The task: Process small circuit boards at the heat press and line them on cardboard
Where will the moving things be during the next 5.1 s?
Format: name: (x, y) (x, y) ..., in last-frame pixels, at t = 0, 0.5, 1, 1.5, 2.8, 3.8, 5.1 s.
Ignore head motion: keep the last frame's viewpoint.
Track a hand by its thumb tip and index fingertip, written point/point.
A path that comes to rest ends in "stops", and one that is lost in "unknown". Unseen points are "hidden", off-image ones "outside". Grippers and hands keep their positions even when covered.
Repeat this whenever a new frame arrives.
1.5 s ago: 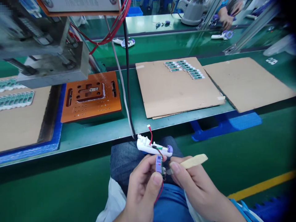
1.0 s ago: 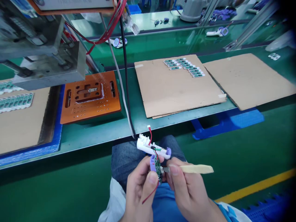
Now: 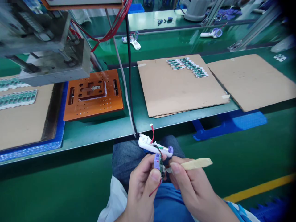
green circuit board in purple cover wired to white plastic housing: (158, 162) (157, 162) (159, 162) (164, 169) (164, 167) (158, 165) (171, 179)
small knife with cream-colored handle: (190, 165) (190, 166) (196, 166) (200, 163) (198, 160) (204, 173) (183, 172)
left hand: (157, 167)/(165, 156) (155, 167)/(163, 155) (160, 173)/(161, 154) (171, 181)/(165, 161) (168, 178)/(164, 159) (155, 170)/(164, 160) (170, 189)/(175, 174)
right hand: (170, 163)/(177, 186) (172, 162)/(172, 183) (176, 160)/(180, 183) (178, 155)/(187, 181) (179, 154)/(187, 182) (178, 164)/(173, 178) (186, 190)/(188, 192)

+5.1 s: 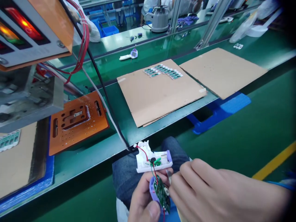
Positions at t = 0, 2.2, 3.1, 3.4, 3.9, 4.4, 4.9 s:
green circuit board in purple cover wired to white plastic housing: (160, 190) hidden (152, 181) (153, 179) (151, 179) (151, 175) (152, 176)
small knife with cream-colored handle: (170, 179) (175, 193) (164, 176) (163, 176) (162, 175) (162, 170) (162, 175)
right hand: (171, 198)/(178, 199) (174, 186)/(177, 207) (170, 175)/(167, 183) (170, 175)/(168, 183) (164, 173)/(174, 189) (168, 170)/(165, 176) (168, 176)/(165, 179)

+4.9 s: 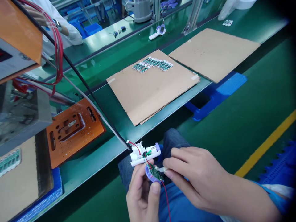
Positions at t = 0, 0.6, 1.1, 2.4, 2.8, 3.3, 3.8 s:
small knife with cream-colored handle: (163, 170) (164, 169) (163, 169) (168, 172) (168, 175) (169, 178) (167, 176)
left hand: (156, 175)/(151, 162) (156, 176)/(150, 164) (157, 175)/(151, 164) (151, 181)/(151, 165) (153, 181)/(154, 165) (155, 180)/(156, 165) (151, 178)/(154, 163)
right hand: (169, 169)/(167, 173) (170, 169)/(173, 175) (172, 169)/(173, 173) (172, 172)/(174, 178) (172, 172)/(175, 178) (175, 176)/(177, 181) (171, 172)/(173, 178)

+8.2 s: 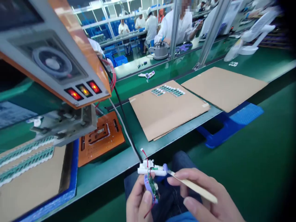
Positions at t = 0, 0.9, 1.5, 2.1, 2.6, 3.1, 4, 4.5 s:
green circuit board in purple cover wired to white plastic housing: (151, 184) (157, 187) (159, 185) (159, 184) (159, 183) (161, 185) (159, 184) (162, 186)
small knife with cream-colored handle: (193, 186) (186, 191) (181, 179) (190, 180) (187, 182) (187, 183) (187, 182) hidden
left hand: (148, 186)/(152, 174) (153, 193)/(158, 176) (159, 190)/(161, 175) (157, 189)/(159, 173) (156, 188)/(163, 174) (158, 190)/(164, 174) (157, 186)/(163, 173) (160, 192)/(164, 175)
right hand: (184, 192)/(176, 181) (181, 187)/(174, 190) (179, 176)/(173, 181) (189, 179)/(181, 186) (185, 178)/(183, 196) (183, 177)/(185, 199) (187, 176)/(180, 189) unknown

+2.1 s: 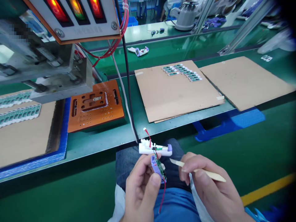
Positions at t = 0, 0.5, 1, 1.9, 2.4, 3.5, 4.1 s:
small knife with cream-colored handle: (198, 170) (193, 172) (193, 173) (192, 171) hidden (194, 174) (193, 172)
left hand: (155, 171)/(159, 155) (156, 171)/(164, 157) (158, 172)/(165, 158) (156, 168)/(164, 157) (158, 174)/(164, 159) (161, 175)/(167, 162) (160, 173)/(167, 162)
right hand: (197, 169)/(185, 174) (192, 167)/(184, 183) (191, 166)/(186, 187) (194, 166)/(182, 176) unknown

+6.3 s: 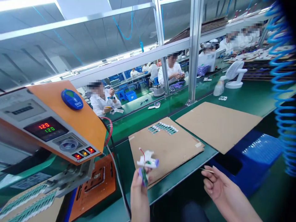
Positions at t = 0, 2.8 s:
green circuit board in purple cover wired to white plastic housing: (144, 173) (144, 167)
small knife with cream-colored handle: (208, 170) (144, 133)
left hand: (141, 172)/(146, 170) (184, 202)/(183, 199)
right hand: (208, 165)/(205, 165) (154, 141)/(155, 141)

